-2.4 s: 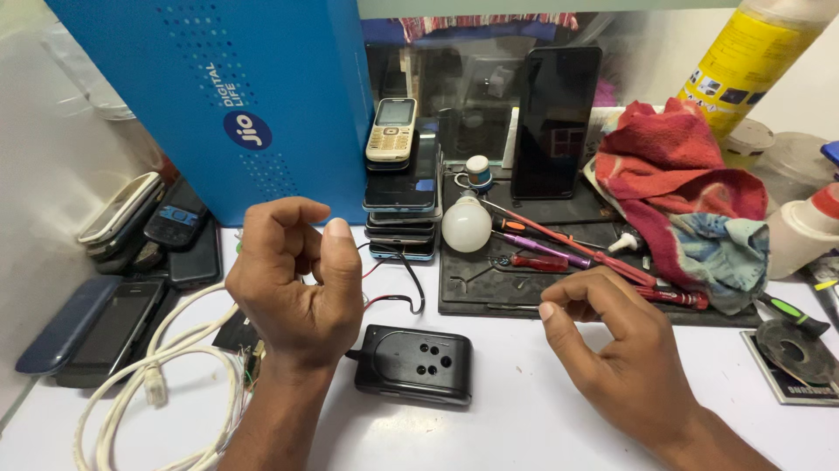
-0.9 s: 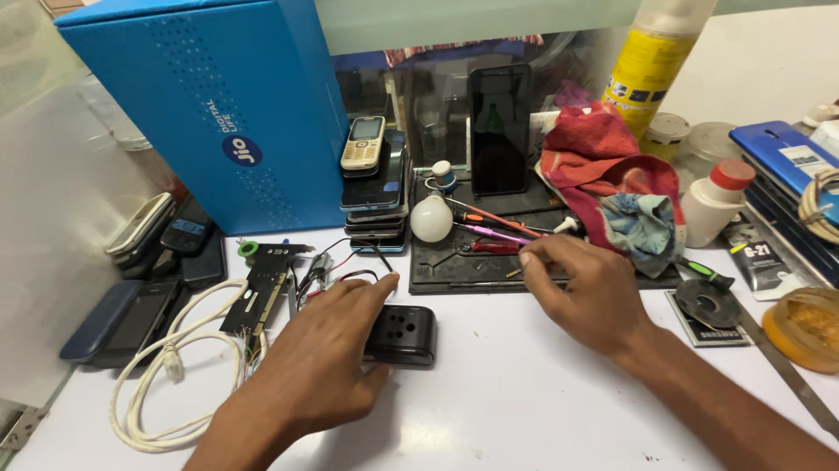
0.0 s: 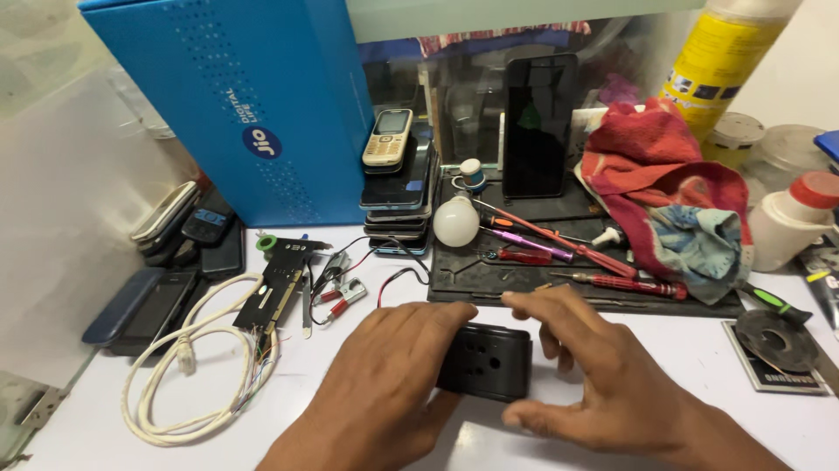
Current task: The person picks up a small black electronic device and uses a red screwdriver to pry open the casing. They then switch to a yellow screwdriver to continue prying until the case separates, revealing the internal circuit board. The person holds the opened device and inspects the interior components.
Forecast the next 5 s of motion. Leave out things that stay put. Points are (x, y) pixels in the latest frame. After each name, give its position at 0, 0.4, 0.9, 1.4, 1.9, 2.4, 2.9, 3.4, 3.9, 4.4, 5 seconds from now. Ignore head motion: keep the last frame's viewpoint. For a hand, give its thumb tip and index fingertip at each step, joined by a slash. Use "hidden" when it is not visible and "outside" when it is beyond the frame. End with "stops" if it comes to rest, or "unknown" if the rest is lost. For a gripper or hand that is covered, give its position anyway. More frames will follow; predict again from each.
black electronic device with clip leads: (477, 360) (496, 344) (528, 331) (539, 316) (537, 342) (523, 302) (524, 303) (528, 318) (514, 324) (514, 320) (519, 324)
left hand: (451, 389)/(464, 305) (446, 409)/(433, 318) (466, 332)/(460, 306) (485, 365)/(470, 271) (472, 347)/(471, 300) (461, 332)/(459, 301) (455, 318)/(451, 305) (477, 359)/(477, 290) (464, 351)/(455, 284) (456, 342)/(448, 279) (484, 370)/(445, 269)
right hand: (514, 421)/(510, 300) (540, 373)/(526, 304) (594, 289)/(559, 323) (591, 271)/(576, 332) (588, 290)/(574, 300) (612, 289)/(551, 287) (586, 326)/(551, 317) (573, 367)/(572, 289) (555, 372)/(541, 274) (602, 322)/(542, 282) (572, 336)/(545, 289)

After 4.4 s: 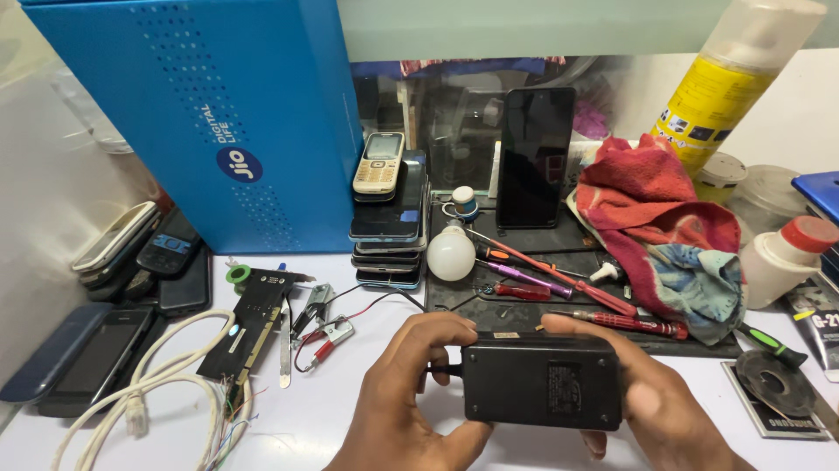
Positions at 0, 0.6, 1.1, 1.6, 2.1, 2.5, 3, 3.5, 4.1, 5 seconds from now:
black electronic device with clip leads: (541, 382) (545, 385) (549, 383) (553, 391) (543, 384) (524, 386) (520, 389) (517, 388) (526, 384) (531, 385)
left hand: (479, 411)/(469, 337) (512, 444)/(461, 321) (517, 447)/(464, 339) (510, 470)/(464, 349) (479, 437)/(470, 350) (460, 423)/(459, 351) (463, 421)/(457, 360) (465, 419)/(459, 362) (452, 416)/(461, 354) (455, 421)/(463, 353)
right hand: (644, 389)/(558, 330) (605, 400)/(562, 339) (613, 393)/(567, 340) (620, 391)/(570, 346) (603, 398)/(566, 342) (576, 419)/(554, 353) (566, 420)/(545, 360) (561, 429)/(545, 360) (577, 411)/(557, 354) (578, 419)/(560, 351)

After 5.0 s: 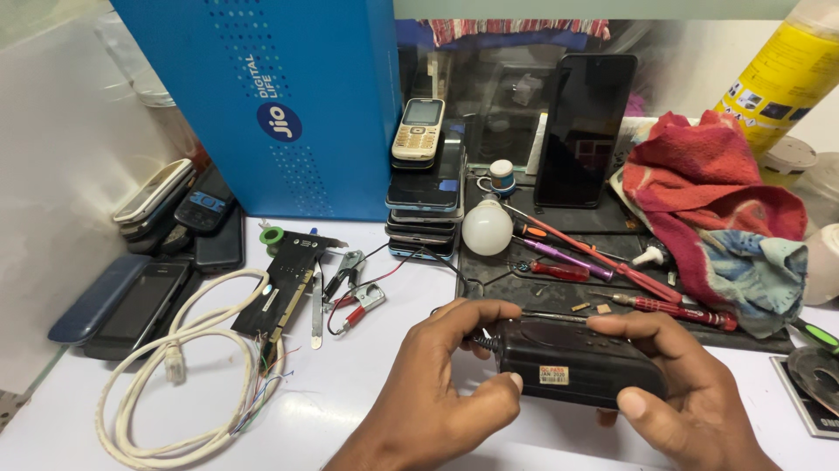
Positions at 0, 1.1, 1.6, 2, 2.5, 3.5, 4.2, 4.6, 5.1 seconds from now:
black electronic device with clip leads: (579, 361) (595, 366) (598, 370) (599, 373) (599, 380) (593, 420) (596, 446) (588, 439) (504, 397)
left hand: (506, 389)/(511, 323) (526, 412)/(535, 322) (527, 409)/(536, 321) (525, 415)/(534, 325) (523, 413)/(532, 327) outside/(582, 382) (620, 443)/(600, 398) (612, 437)/(584, 389) (496, 373)/(502, 318)
right hand: (625, 399)/(605, 331) (635, 423)/(636, 320) (631, 424)/(640, 323) (634, 428)/(641, 328) (632, 437)/(639, 333) (627, 464)/(609, 363) (637, 435)/(602, 374) (634, 431)/(596, 369) (676, 313)/(665, 296)

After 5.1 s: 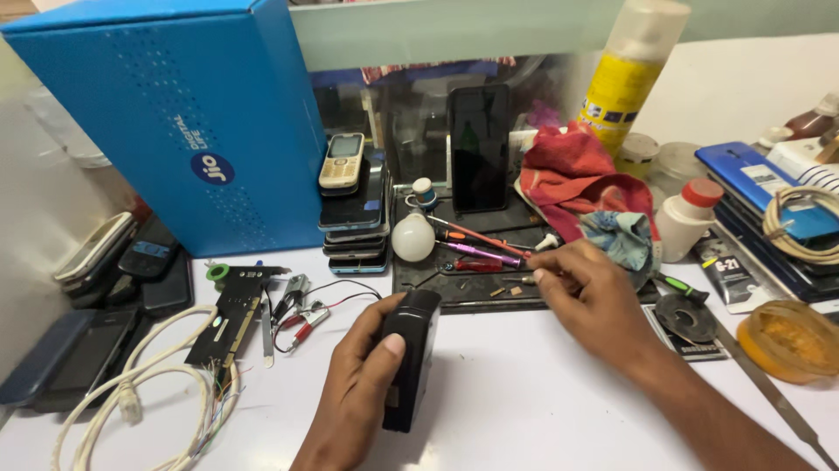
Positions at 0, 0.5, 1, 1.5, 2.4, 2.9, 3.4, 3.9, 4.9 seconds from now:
black electronic device with clip leads: (412, 358) (397, 358) (412, 363) (419, 362) (440, 389) (443, 385) (444, 383) (419, 386) (435, 400)
long red screwdriver: (490, 242) (490, 242) (485, 241) (532, 240) (473, 340) (481, 339) (491, 344) (530, 325) (463, 360)
left hand: (398, 337)/(409, 300) (380, 334)/(402, 301) (407, 347)/(418, 311) (446, 389)/(435, 328) (433, 362)/(444, 353) (430, 354)/(444, 342) (427, 354)/(443, 348) (397, 330)/(435, 368) (412, 299)/(422, 346)
right hand: (540, 276)/(535, 265) (509, 244)/(504, 233) (500, 244)/(502, 240) (574, 272)/(571, 259) (452, 387)/(457, 344) (463, 384)/(464, 337) (471, 370)/(471, 340) (507, 324)/(508, 334) (460, 434)/(432, 352)

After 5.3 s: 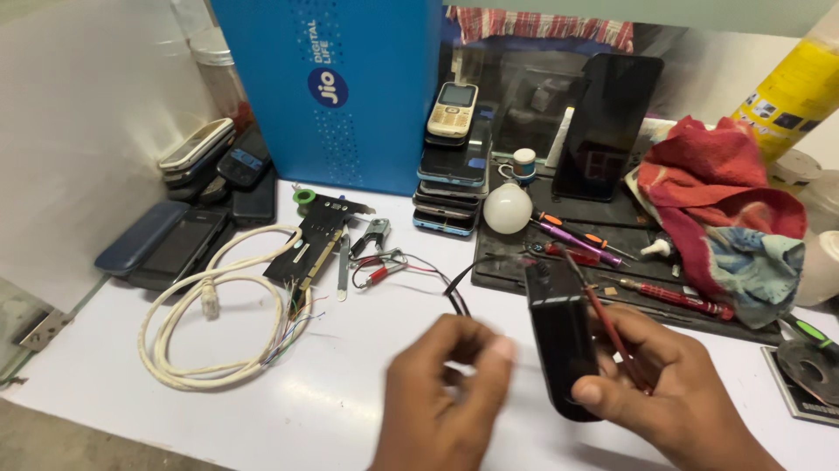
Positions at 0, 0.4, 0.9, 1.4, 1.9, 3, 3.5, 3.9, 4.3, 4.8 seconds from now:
black electronic device with clip leads: (564, 339) (589, 380) (585, 383) (573, 379) (567, 391) (495, 352) (471, 369) (523, 336) (501, 351) (478, 351)
long red screwdriver: (608, 327) (626, 327) (665, 362) (646, 358) (629, 354) (605, 318) (602, 352) (611, 392) (597, 404) (595, 362)
left hand: (497, 339)/(484, 337) (599, 402)/(569, 330) (608, 439)/(565, 346) (590, 433)/(560, 343) (581, 439)/(550, 327) (435, 292)/(488, 306) (426, 300)/(493, 313) (453, 312)/(489, 282) (465, 329)/(475, 318) (435, 319)/(478, 333)
right hand: (583, 392)/(577, 320) (658, 379)/(600, 313) (624, 433)/(591, 337) (611, 427)/(584, 335) (587, 427)/(579, 333) (611, 345)/(587, 316) (585, 366)/(578, 337) (566, 411)/(572, 341) (556, 418)/(561, 337) (596, 375)/(591, 360)

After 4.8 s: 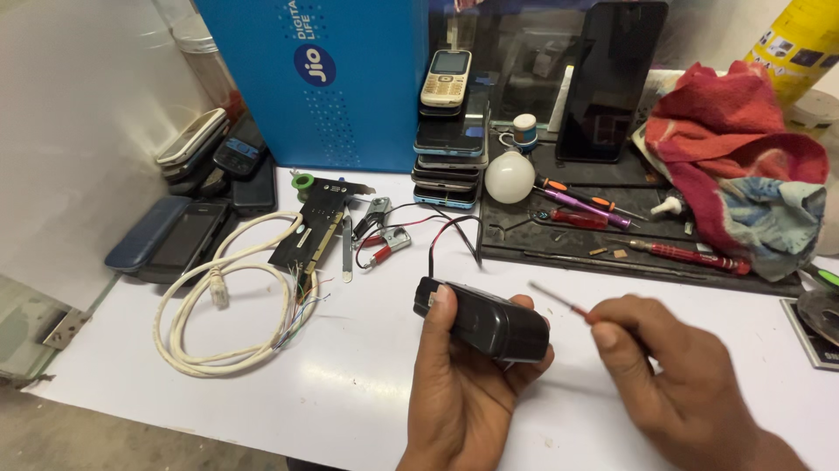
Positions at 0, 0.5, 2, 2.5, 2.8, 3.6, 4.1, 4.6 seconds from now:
black electronic device with clip leads: (482, 321) (485, 322) (450, 337) (457, 331) (473, 189) (472, 205) (529, 173) (573, 205)
long red screwdriver: (603, 323) (588, 378) (557, 437) (593, 435) (601, 291) (620, 303) (642, 232) (671, 221)
left hand: (436, 291)/(482, 302) (439, 293)/(489, 303) (420, 308)/(460, 308) (459, 304)/(476, 310) (488, 162)/(508, 169) (475, 172)/(505, 187) (494, 139)/(543, 159) (522, 145)/(457, 148)
right hand: (604, 336)/(598, 322) (601, 399)/(583, 361) (563, 452)/(548, 403) (579, 438)/(561, 394) (574, 288)/(550, 271) (549, 273)/(540, 242) (582, 234)/(597, 218) (612, 239)/(614, 233)

